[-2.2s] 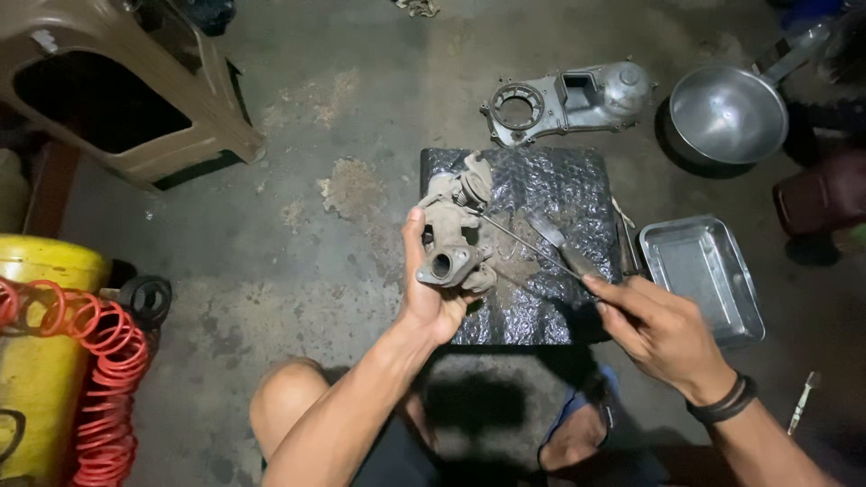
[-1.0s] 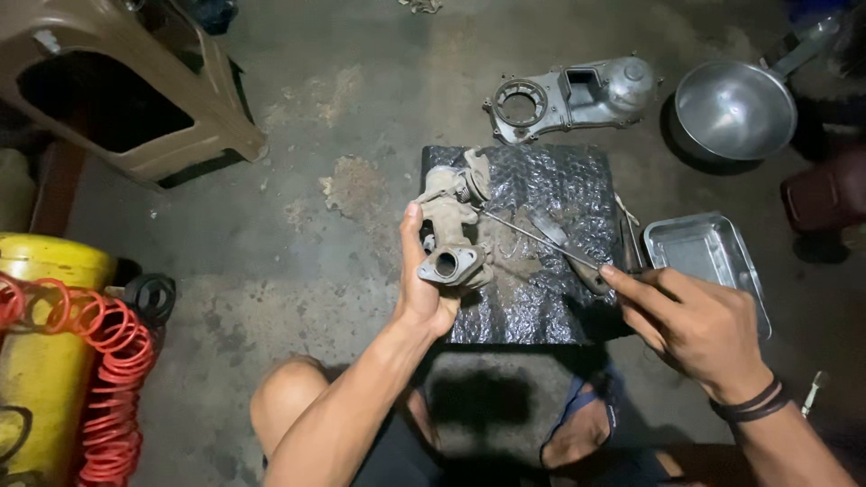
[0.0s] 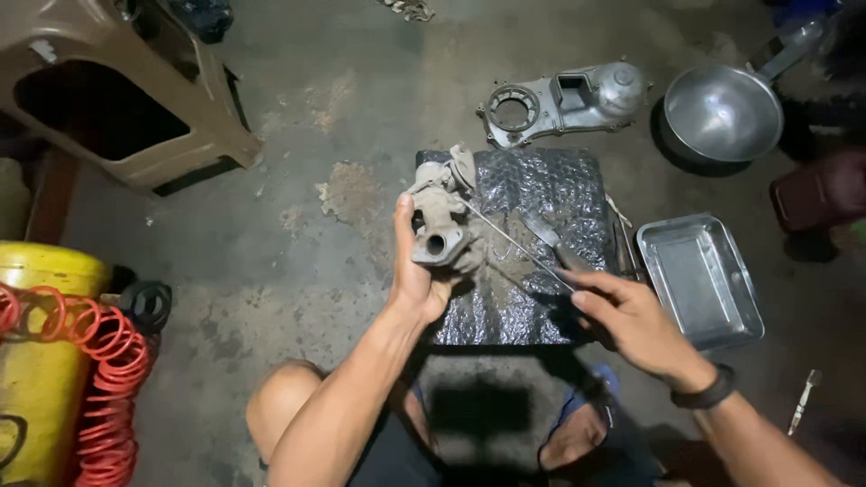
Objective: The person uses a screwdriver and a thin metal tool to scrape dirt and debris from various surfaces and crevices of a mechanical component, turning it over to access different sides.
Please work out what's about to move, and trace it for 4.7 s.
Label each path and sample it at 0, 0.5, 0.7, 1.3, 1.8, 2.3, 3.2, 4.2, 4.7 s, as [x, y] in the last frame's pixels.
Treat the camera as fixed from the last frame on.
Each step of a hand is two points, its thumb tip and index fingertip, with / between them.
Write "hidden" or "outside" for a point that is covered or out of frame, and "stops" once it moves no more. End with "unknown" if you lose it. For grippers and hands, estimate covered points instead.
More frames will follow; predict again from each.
dirty metal throttle body with intake pipe: [444, 212] [434, 213] [435, 214] [484, 214] [438, 211] [410, 225] [427, 242] [433, 226] [422, 236]
thin bent-tip metal tool with yellow handle: [539, 262] [529, 246] [524, 238] [549, 246] [536, 243] [524, 241] stops
screwdriver with dark handle: hidden hidden hidden hidden hidden hidden [491, 280] [531, 229] [543, 280]
left hand: [402, 188]/[452, 207] [389, 198]/[454, 222] [390, 190]/[458, 219] [458, 193]/[454, 206] [408, 181]/[407, 189] [387, 213]/[404, 218] [403, 231]/[425, 246] [409, 216]/[405, 228] [393, 217]/[422, 225]
right hand: [577, 303]/[562, 284] [567, 286]/[552, 266] [570, 275]/[550, 254] [568, 290]/[566, 253] [564, 225]/[570, 190] [523, 243]/[522, 220] [503, 270]/[509, 271] [543, 242]/[549, 225] [562, 302]/[566, 277]

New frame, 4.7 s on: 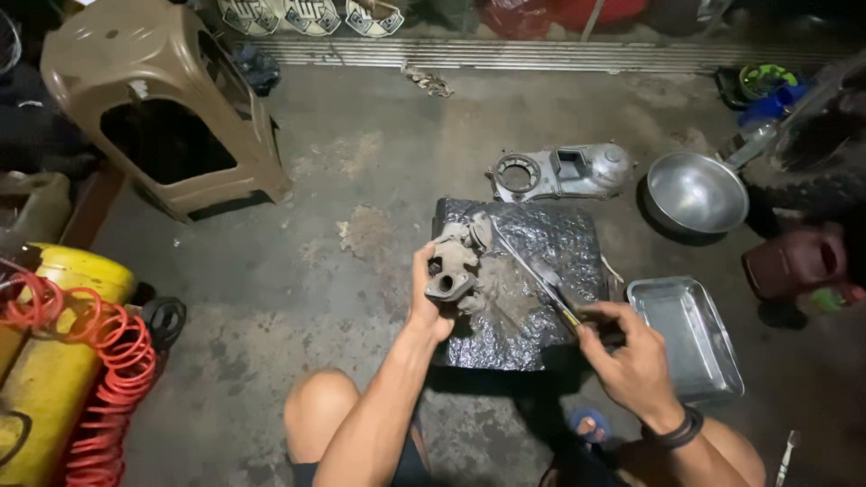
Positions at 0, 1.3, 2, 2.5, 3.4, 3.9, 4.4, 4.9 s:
dirty metal throttle body with intake pipe: [456, 262] [462, 268] [476, 275] [477, 264] stops
screwdriver with dark handle: [566, 310] [575, 309] [558, 321] [544, 322] [532, 318] [551, 309] stops
left hand: [431, 243]/[456, 253] [435, 226]/[466, 254] [464, 243]/[465, 280] [488, 287]/[462, 245] [463, 260]/[450, 240] [467, 269]/[456, 241] stops
right hand: [583, 331]/[587, 309] [596, 321]/[599, 317] [571, 334]/[563, 321] [555, 340]/[547, 328] [539, 334]/[538, 330] [565, 321]/[556, 314] [563, 328]/[553, 318] [565, 330]/[554, 321]

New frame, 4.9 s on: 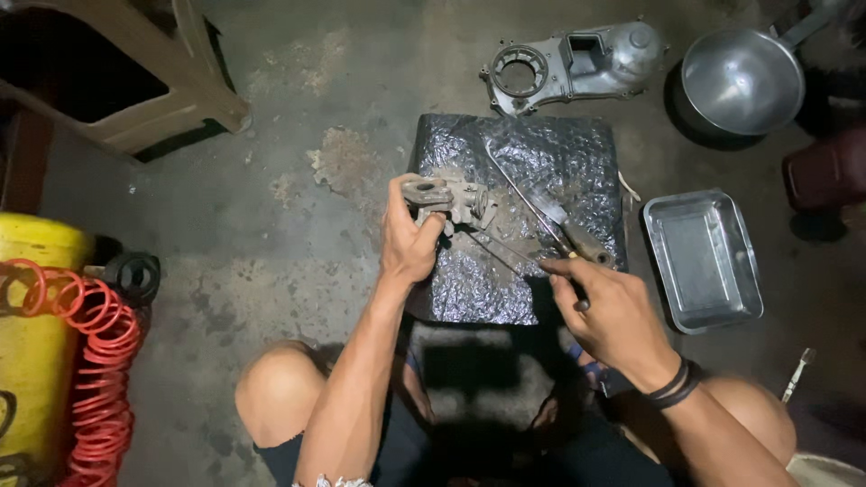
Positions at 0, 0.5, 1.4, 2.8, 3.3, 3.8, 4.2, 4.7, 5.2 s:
left hand: [441, 216]/[426, 183] [443, 216]/[427, 183] [454, 224]/[436, 183] [422, 182]/[396, 186] [412, 181]/[412, 179] [422, 177]/[396, 184] [449, 182]/[418, 182] [444, 170]/[415, 170] [441, 165]/[413, 169]
right hand: [556, 282]/[544, 272] [544, 281]/[539, 273] [551, 278]/[544, 267] [582, 282]/[568, 272] [562, 282]/[552, 268] [566, 282]/[551, 267] [558, 286]/[549, 278] [557, 276]/[551, 271] [561, 281]/[549, 275]

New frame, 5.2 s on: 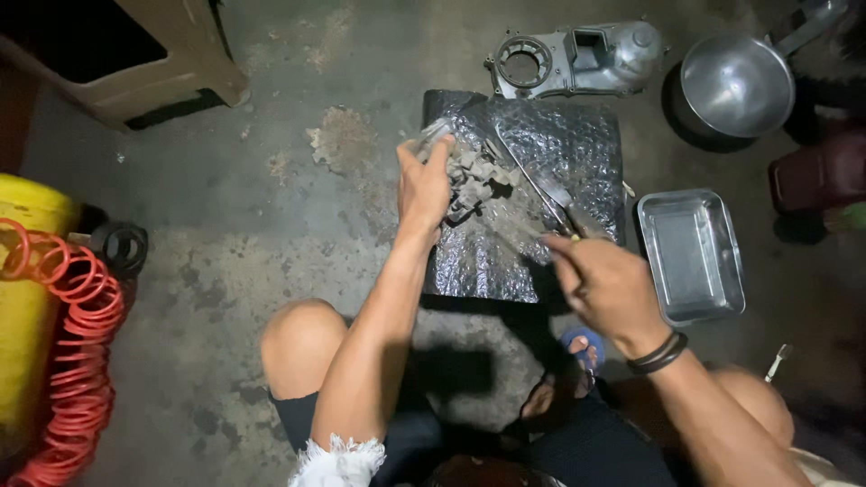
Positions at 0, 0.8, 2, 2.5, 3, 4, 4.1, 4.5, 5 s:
screwdriver with dark handle: [540, 238] [545, 225] [545, 224] [556, 217] [544, 215] [569, 191] [560, 199] [559, 197] [554, 203]
left hand: [458, 136]/[425, 143] [448, 132]/[423, 143] [440, 142]/[418, 153] [442, 135]/[421, 146] [448, 136]/[419, 146] [443, 142]/[425, 147] [443, 141]/[424, 146] [449, 142]/[420, 142] [454, 154]/[424, 150]
right hand: [565, 261]/[554, 256] [561, 244]/[549, 239] [555, 237]/[544, 230] [578, 230]/[568, 222] [559, 230]/[550, 223] [584, 200]/[574, 189] [575, 208]/[565, 197] [579, 207]/[571, 196] [580, 213]/[565, 203]

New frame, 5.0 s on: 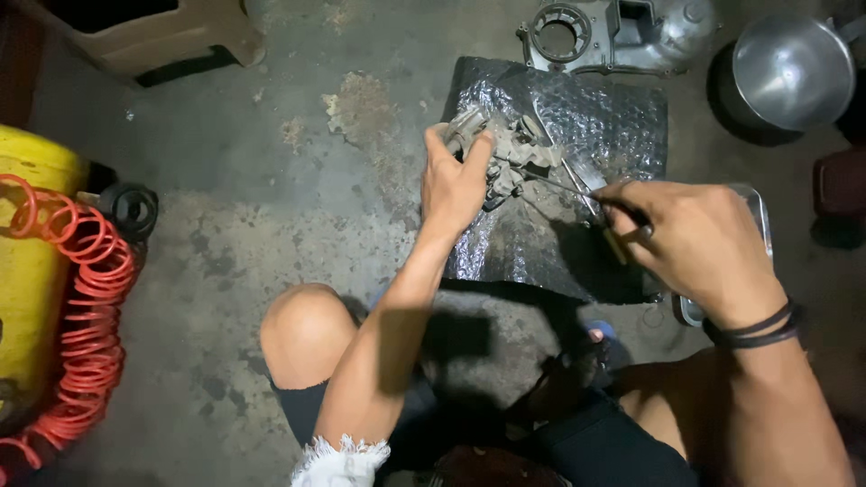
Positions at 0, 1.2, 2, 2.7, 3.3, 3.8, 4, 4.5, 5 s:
dirty metal throttle body with intake pipe: [503, 153] [516, 159] [569, 122] [487, 140] [479, 139] [483, 139] [481, 135] [479, 135] [493, 131]
screwdriver with dark handle: [593, 196] [572, 224] [773, 205] [576, 232] [573, 235] [582, 228] [582, 226] [571, 227] [580, 224]
left hand: [486, 135]/[451, 127] [504, 160]/[468, 141] [548, 192]/[543, 185] [472, 131]/[432, 129] [458, 129]/[422, 135] [468, 132]/[428, 136] [469, 136]/[426, 133] [459, 134]/[422, 137] [490, 147]/[449, 133]
right hand: [622, 210]/[606, 197] [600, 244]/[587, 229] [791, 227]/[787, 207] [596, 256]/[584, 244] [594, 263]/[582, 248] [602, 249]/[588, 236] [601, 252]/[585, 235] [590, 254]/[576, 240] [599, 245]/[585, 231]

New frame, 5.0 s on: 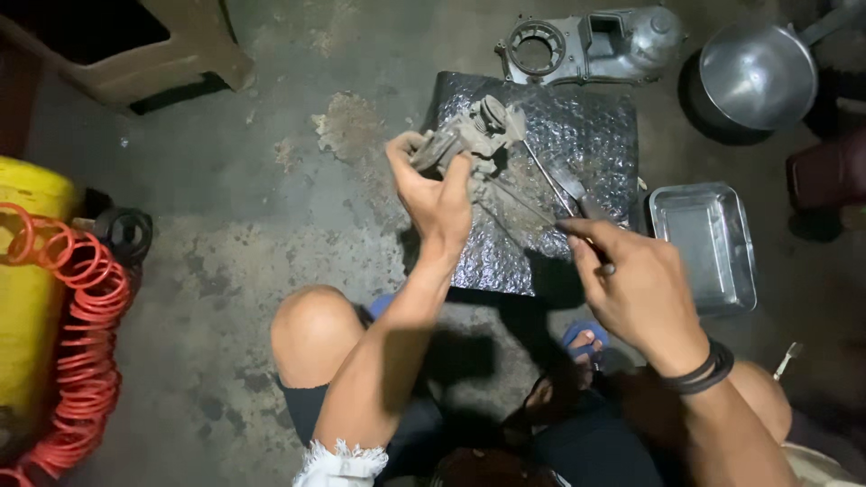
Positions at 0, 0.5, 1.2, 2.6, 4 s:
dirty metal throttle body with intake pipe: [470, 141] [470, 139] [458, 137] [450, 139] [450, 139]
screwdriver with dark handle: [556, 225] [567, 223] [563, 225] [544, 217] [517, 218]
left hand: [467, 156]/[429, 144] [451, 148]/[420, 142] [433, 148]/[400, 139] [423, 141]/[392, 140] [430, 140]/[392, 143]
right hand: [575, 244]/[562, 231] [588, 242]/[574, 226] [584, 240]/[569, 228] [560, 236]/[551, 226] [530, 242]/[525, 231]

